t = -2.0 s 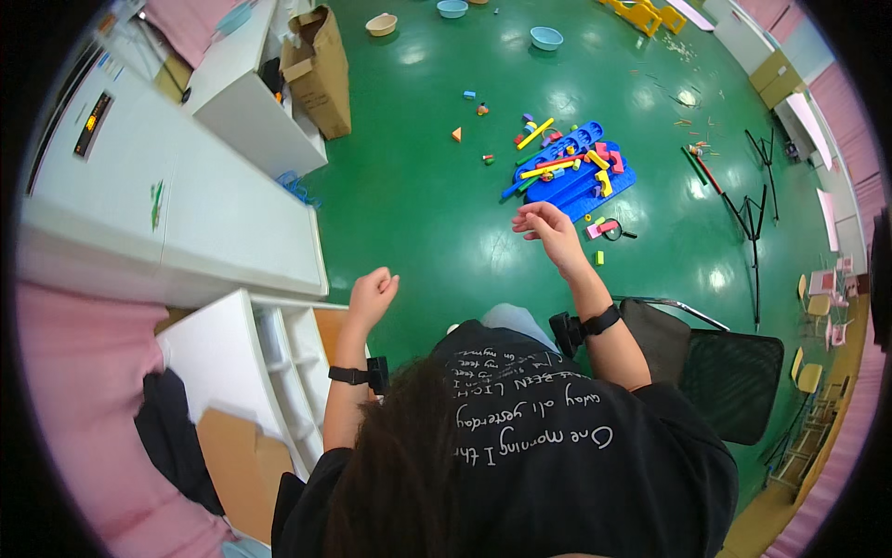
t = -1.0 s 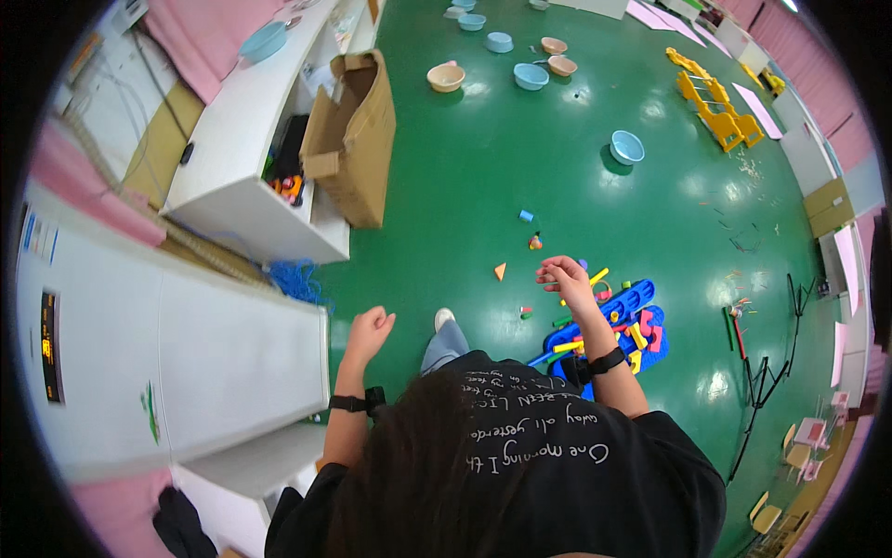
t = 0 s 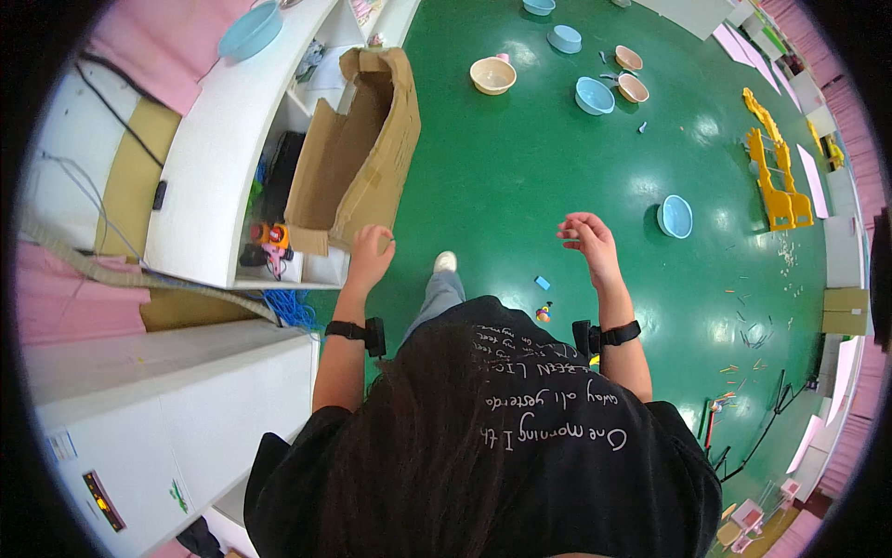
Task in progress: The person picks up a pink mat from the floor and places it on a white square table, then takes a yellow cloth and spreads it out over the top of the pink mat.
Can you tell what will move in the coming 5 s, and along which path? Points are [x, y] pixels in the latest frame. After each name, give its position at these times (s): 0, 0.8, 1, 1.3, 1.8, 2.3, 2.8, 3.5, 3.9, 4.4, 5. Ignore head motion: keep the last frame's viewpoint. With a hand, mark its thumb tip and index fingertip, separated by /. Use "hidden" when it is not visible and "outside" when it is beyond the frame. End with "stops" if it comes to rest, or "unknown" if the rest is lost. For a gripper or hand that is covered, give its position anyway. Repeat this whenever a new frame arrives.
left hand: [390, 245]/[386, 236] [449, 138]/[451, 135] [503, 128]/[504, 128] [574, 99]/[575, 101] [609, 76]/[610, 79] [692, 86]/[692, 88] [709, 74]/[708, 76] [721, 49]/[721, 50] [713, 30]/[713, 31] [693, 5]/[693, 6] outside
right hand: [577, 221]/[568, 220] [621, 155]/[615, 154] [663, 164]/[658, 164] [706, 142]/[702, 141] [714, 130]/[710, 130] [751, 121]/[748, 121] [766, 103]/[763, 102] [761, 67]/[759, 67] [751, 45]/[749, 45] [732, 17]/[730, 17] outside

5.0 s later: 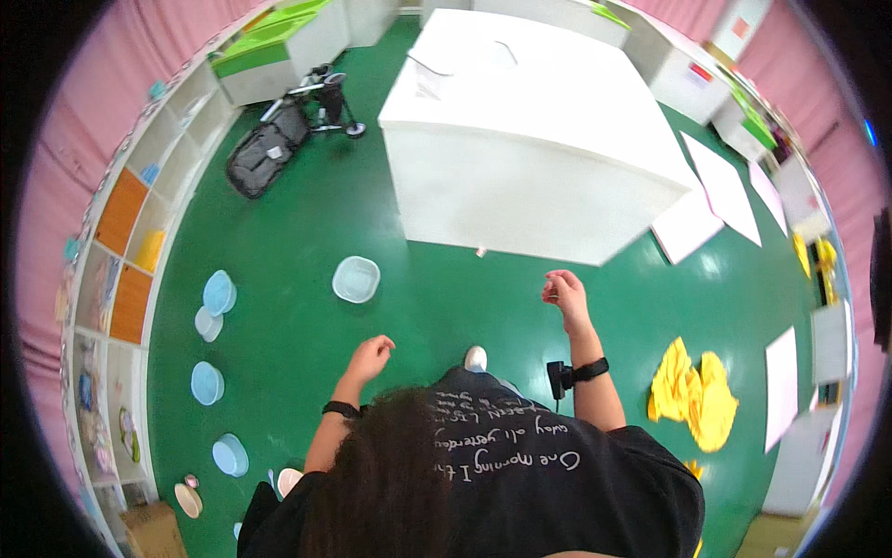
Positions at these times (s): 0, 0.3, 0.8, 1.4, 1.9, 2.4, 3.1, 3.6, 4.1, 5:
white plastic wash basin: [460, 68] [460, 68] [460, 68] [461, 68] [319, 100] [226, 296] [184, 357] [149, 366] [136, 341] [168, 211]
left hand: [387, 350]/[391, 348] [372, 305]/[375, 304] [323, 238]/[326, 236] [325, 238]/[326, 237] [308, 296]/[308, 294] [245, 372]/[250, 374] [221, 397]/[217, 401] [176, 407]/[174, 411] [153, 384]/[150, 382] [159, 240]/[159, 232]
right hand: [553, 276]/[546, 278] [504, 183]/[499, 187] [464, 94]/[474, 98] [448, 88]/[445, 92] [350, 114]/[349, 119] [259, 260]/[257, 270] [192, 316]/[191, 326] [157, 329]/[159, 335] [146, 313]/[149, 318] [191, 199]/[192, 201]

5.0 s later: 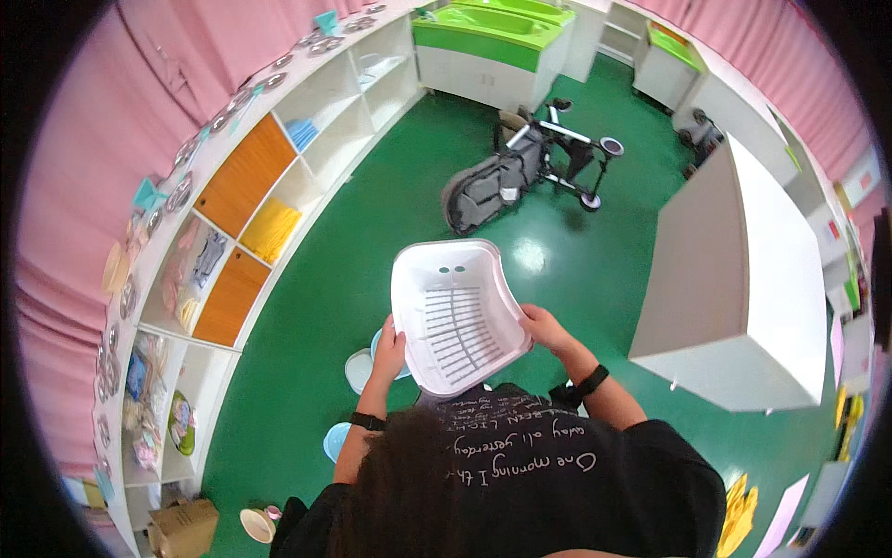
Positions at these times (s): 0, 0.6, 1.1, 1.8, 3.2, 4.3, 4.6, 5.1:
white plastic wash basin: [457, 317] [353, 213] [233, 159] [216, 151] hidden hidden hidden hidden
left hand: [399, 335]/[393, 314] [317, 246]/[311, 235] [205, 183]/[205, 178] [192, 175]/[190, 176] [484, 184]/[488, 190] [650, 439]/[645, 444] [676, 461]/[672, 467] [726, 479]/[724, 483]
right hand: [518, 319]/[506, 313] [402, 184]/[396, 184] [377, 99]/[373, 103] [350, 76]/[349, 79] [502, 289]/[506, 288] [617, 512]/[619, 509] [640, 534]/[641, 529] outside/[701, 556]

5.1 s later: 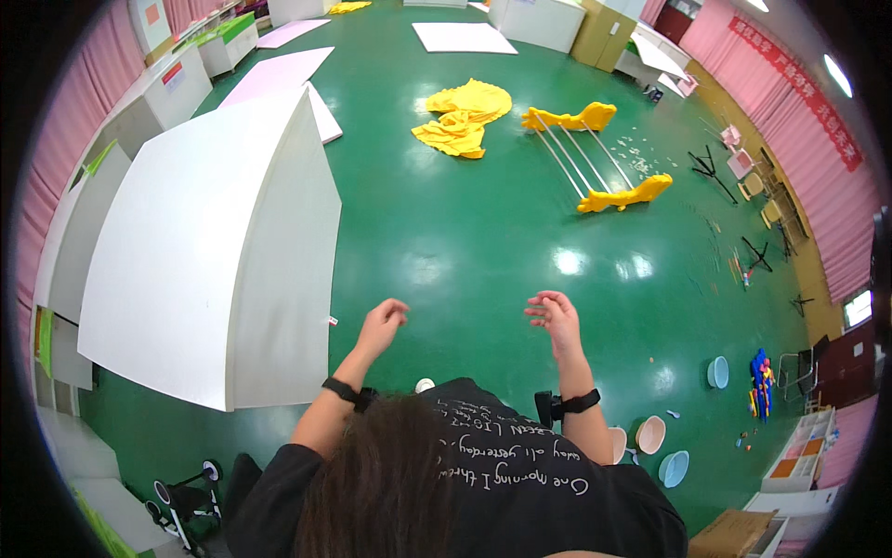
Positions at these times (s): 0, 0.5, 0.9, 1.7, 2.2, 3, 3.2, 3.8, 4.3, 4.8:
pink mat: [321, 117] [321, 117] [321, 117] [321, 117] [321, 117] [321, 117] [321, 117] [321, 117] [283, 101] [279, 64]
left hand: [398, 315]/[406, 311] [438, 219]/[442, 219] [420, 170]/[423, 170] [377, 98]/[379, 99] [355, 80]/[356, 81] [303, 100]/[305, 101] [294, 120]/[297, 121] [301, 164]/[302, 165] [300, 162]/[303, 164] [251, 116]/[257, 119]
right hand: [544, 301]/[538, 298] [558, 177]/[553, 177] [496, 126]/[491, 128] [437, 69]/[435, 72] [387, 51]/[385, 55] [354, 48]/[353, 51] [352, 78]/[352, 81] [341, 133]/[345, 134] [324, 114]/[325, 118] [316, 35]/[316, 40]

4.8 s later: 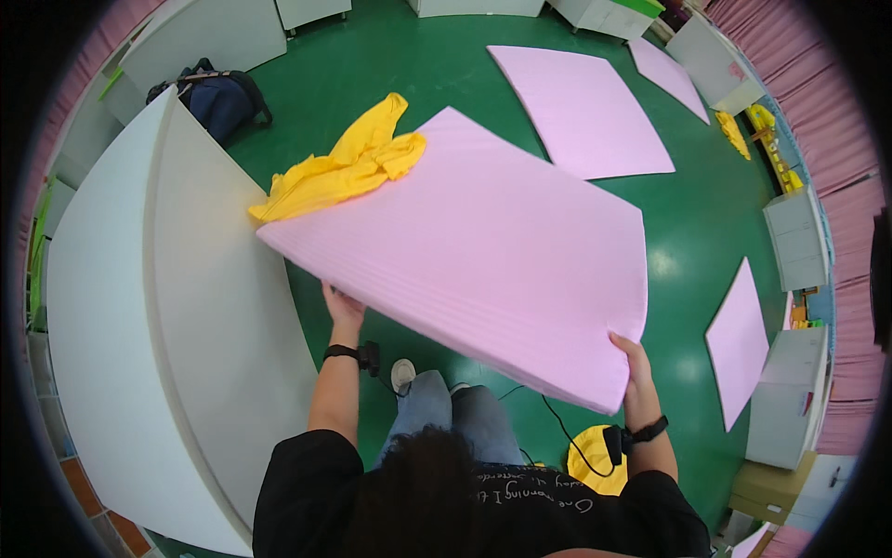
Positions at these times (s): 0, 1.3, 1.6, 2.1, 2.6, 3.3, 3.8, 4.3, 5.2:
pink mat: [481, 258] [412, 234] [116, 285] [112, 388] [127, 406] [123, 387] [126, 363] [136, 354] [135, 344]
right hand: [610, 336]/[603, 322] [678, 471]/[672, 432] [649, 531]/[648, 440] [231, 536]/[223, 497] [212, 519]/[225, 503] [209, 522]/[245, 522] [205, 525]/[232, 532] [213, 519]/[237, 525] [221, 522]/[236, 517]

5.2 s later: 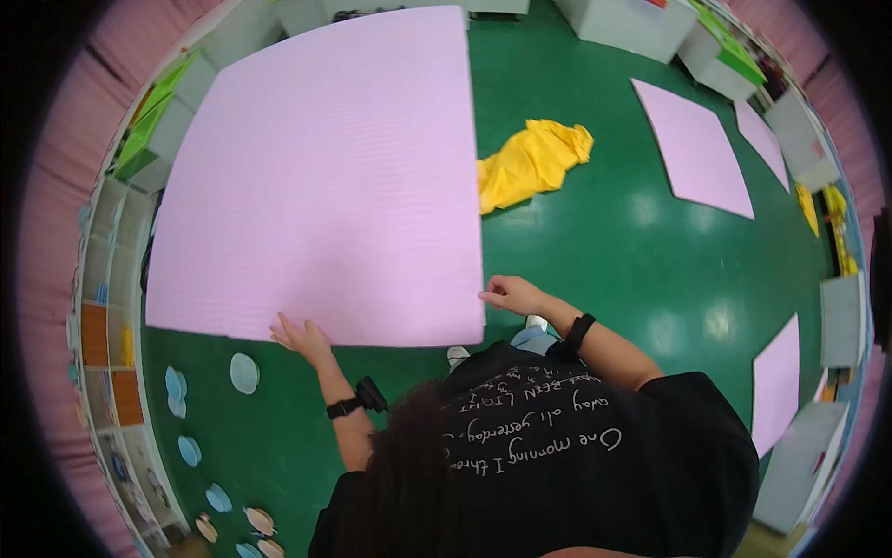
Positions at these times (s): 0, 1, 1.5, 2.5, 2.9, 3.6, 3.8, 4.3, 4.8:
pink mat: [334, 181] [296, 184] stops
yellow cloth: [531, 163] [531, 163] [531, 163] [531, 162] [548, 136] [544, 157] [548, 169] [584, 180] [427, 174]
left hand: [304, 321]/[277, 314] [553, 223]/[555, 218] [539, 184]/[541, 186] [532, 186]/[522, 187] [523, 156]/[513, 155] [613, 140]/[612, 135] [617, 141]/[615, 135] [617, 178]/[603, 167] unknown
right hand: [484, 294]/[493, 298] [659, 250]/[656, 255] [643, 189]/[642, 194] [630, 160]/[629, 162] [625, 144]/[625, 147] [573, 151]/[566, 158] [573, 159]/[568, 168] [536, 104]/[529, 112] unknown

